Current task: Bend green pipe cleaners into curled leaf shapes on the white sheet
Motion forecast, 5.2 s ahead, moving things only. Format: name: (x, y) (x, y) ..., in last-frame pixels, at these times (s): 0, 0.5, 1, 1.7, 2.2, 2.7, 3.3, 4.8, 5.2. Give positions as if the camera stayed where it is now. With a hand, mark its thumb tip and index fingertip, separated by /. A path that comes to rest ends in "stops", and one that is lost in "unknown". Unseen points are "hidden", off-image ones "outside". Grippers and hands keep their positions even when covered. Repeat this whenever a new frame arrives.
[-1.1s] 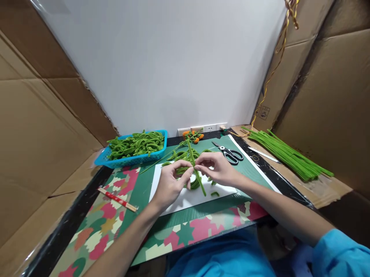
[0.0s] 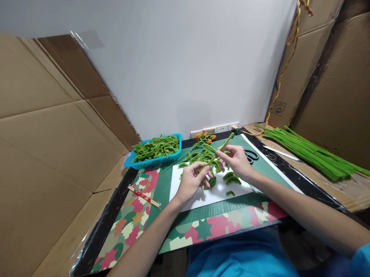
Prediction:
green pipe cleaner leaf: (212, 159) (207, 165) (208, 167) (207, 167) (207, 167) (208, 168) (209, 169) (207, 166) (205, 166)
left hand: (212, 167)/(211, 169) (202, 160)/(201, 165) (207, 164)/(207, 165) (206, 161)/(204, 165) (212, 167)/(209, 176) (216, 172)/(213, 182) (218, 176)/(219, 182) (213, 168)/(207, 166) (208, 164)/(207, 167)
right hand: (215, 153)/(218, 157) (209, 170)/(212, 172) (206, 173)/(211, 177) (209, 171)/(212, 169) (212, 167)/(211, 164) (212, 168)/(211, 166) (211, 170)/(212, 170) (212, 162)/(215, 159) (212, 165)/(209, 165)

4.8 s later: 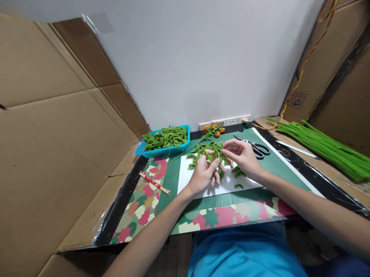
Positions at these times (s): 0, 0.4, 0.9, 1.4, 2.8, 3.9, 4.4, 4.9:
left hand: (222, 158)/(215, 156) (217, 154)/(215, 157) (219, 157)/(216, 158) (216, 153)/(213, 155) (220, 156)/(217, 158) (218, 157)/(218, 162) (217, 155)/(216, 161) (219, 157)/(217, 163)
right hand: (221, 152)/(224, 149) (220, 155)/(217, 156) (220, 155)/(218, 155) (221, 154)/(219, 151) (220, 158)/(216, 150) (221, 158)/(217, 156) (220, 161)/(217, 160) (219, 162)/(219, 165)

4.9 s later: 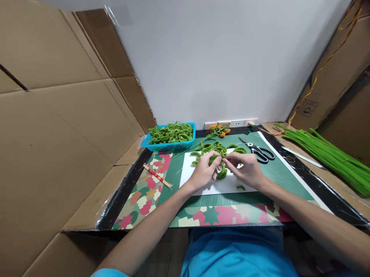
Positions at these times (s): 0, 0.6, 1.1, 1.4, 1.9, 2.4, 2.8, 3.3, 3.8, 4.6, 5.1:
left hand: (224, 156)/(222, 161) (224, 156)/(221, 159) (225, 158)/(222, 164) (227, 160)/(224, 165) (227, 160)/(222, 162) (228, 158)/(221, 160) (226, 155)/(221, 156) (226, 157)/(222, 164) (221, 152)/(216, 156) (225, 158)/(223, 159) (223, 156)/(220, 158)
right hand: (224, 161)/(223, 164) (226, 159)/(223, 162) (230, 161)/(224, 162) (230, 163)/(226, 166) (226, 160)/(229, 169) (225, 158)/(229, 169) (224, 153)/(222, 156) (224, 152)/(223, 159) (222, 154)/(221, 160) (223, 152)/(230, 163) (224, 158)/(225, 162)

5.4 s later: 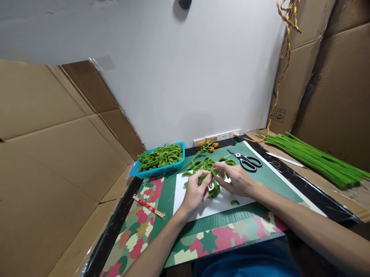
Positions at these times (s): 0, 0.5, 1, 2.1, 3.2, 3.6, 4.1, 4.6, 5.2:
green pipe cleaner leaf: (206, 178) (205, 181) (204, 180) (209, 182) (207, 180) (207, 180) (213, 185) (210, 185) (208, 182)
left hand: (213, 174)/(213, 177) (213, 177)/(212, 184) (213, 178)/(211, 183) (217, 181)/(213, 186) (215, 176)/(213, 179) (216, 177)/(214, 181) (219, 183)/(215, 190) (219, 185)/(217, 189) (217, 180)/(215, 184)
right hand: (216, 177)/(212, 170) (216, 183)/(210, 174) (220, 181)/(208, 176) (219, 180)/(217, 184) (216, 180)/(213, 172) (219, 179)/(209, 172) (220, 182)/(220, 183) (212, 176)/(229, 185) (219, 179)/(221, 181)

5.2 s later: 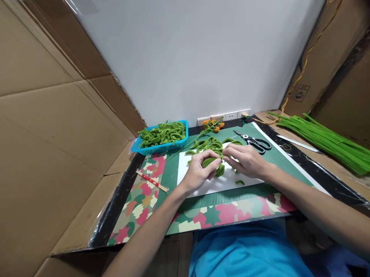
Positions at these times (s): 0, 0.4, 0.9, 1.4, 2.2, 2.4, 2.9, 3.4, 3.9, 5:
green pipe cleaner leaf: (212, 161) (217, 158) (213, 160) (215, 156) (213, 158) (213, 158) (213, 157) (218, 157) (220, 153) (214, 156)
left hand: (223, 159)/(219, 163) (218, 161)/(222, 165) (223, 159)/(220, 163) (216, 157)/(218, 160) (219, 160)/(218, 160) (219, 159)/(218, 161) (221, 156)/(220, 159) (220, 162)/(221, 166) (223, 156)/(222, 164) (227, 163)/(227, 174)
right hand: (225, 158)/(225, 160) (220, 153)/(235, 158) (224, 157)/(227, 163) (219, 148)/(226, 159) (226, 156)/(227, 160) (221, 152)/(231, 161) (223, 149)/(229, 160) (221, 155)/(234, 160) (228, 139)/(234, 155) (217, 155)/(213, 156)

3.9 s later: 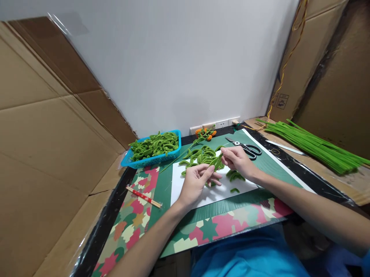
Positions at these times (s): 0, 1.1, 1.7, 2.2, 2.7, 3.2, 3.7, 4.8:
green pipe cleaner leaf: (214, 163) (209, 167) (210, 166) (209, 164) (209, 168) (207, 165) (210, 164) (211, 170)
left hand: (217, 166)/(218, 174) (222, 173)/(222, 184) (220, 171)/(220, 183) (218, 168)/(220, 181) (221, 172)/(215, 183) (217, 170)/(208, 182) (214, 167)/(212, 180) (220, 173)/(217, 182)
right hand: (220, 149)/(228, 164) (211, 166)/(208, 167) (214, 165)/(209, 163) (216, 161)/(208, 157) (217, 166)/(208, 165) (218, 164)/(208, 162) (213, 167)/(212, 170) (218, 169)/(214, 171)

